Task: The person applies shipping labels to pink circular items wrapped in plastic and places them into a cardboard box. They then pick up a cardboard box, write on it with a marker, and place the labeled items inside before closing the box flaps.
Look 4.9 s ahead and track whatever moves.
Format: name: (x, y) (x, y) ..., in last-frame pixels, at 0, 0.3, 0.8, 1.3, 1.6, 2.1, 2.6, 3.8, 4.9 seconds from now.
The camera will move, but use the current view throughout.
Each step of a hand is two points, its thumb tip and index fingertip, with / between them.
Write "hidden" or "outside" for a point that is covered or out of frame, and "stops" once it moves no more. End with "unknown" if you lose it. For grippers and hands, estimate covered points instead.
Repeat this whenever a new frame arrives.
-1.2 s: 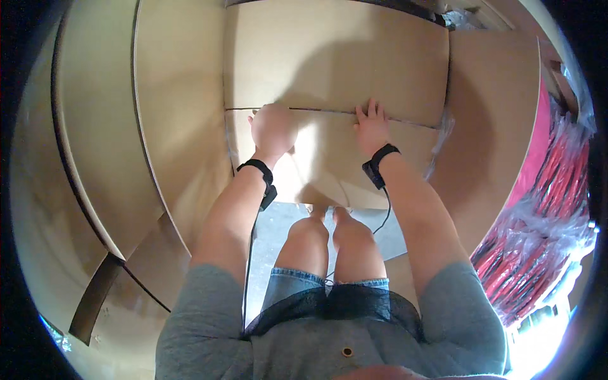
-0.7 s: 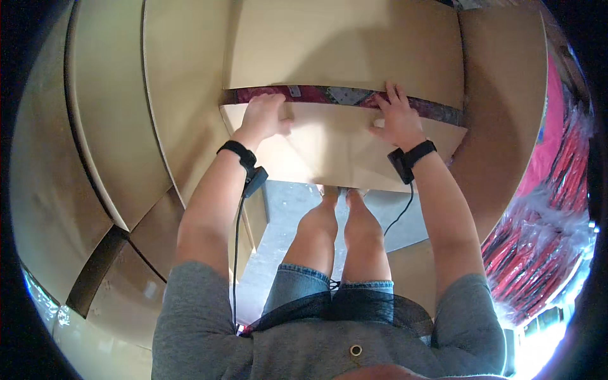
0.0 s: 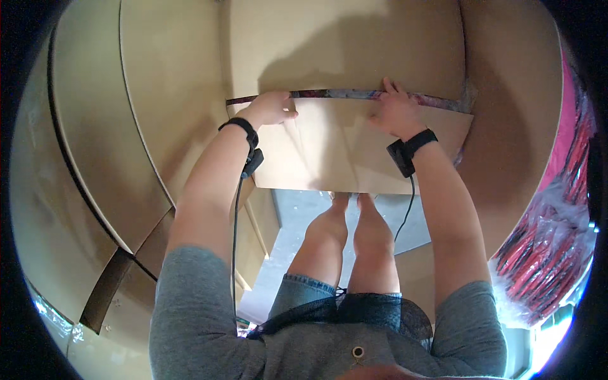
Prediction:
large cardboard box: (347, 95) (346, 101) (346, 100) (344, 98) (343, 93) (350, 91) (357, 92) (361, 93) (346, 89)
left hand: (294, 114)/(283, 103) (291, 134)/(272, 129) (296, 116)/(283, 107) (294, 122)/(282, 111) (300, 106)/(292, 84) (319, 114)/(291, 86) (321, 115)/(294, 84) (317, 114)/(298, 83) (247, 127)/(197, 112)
right hand: (373, 119)/(384, 97) (379, 134)/(389, 116) (381, 125)/(389, 108) (381, 127)/(390, 103) (374, 112)/(380, 84) (375, 110)/(380, 84) (463, 88)/(459, 94) (457, 197)/(479, 175) (388, 131)/(405, 86)

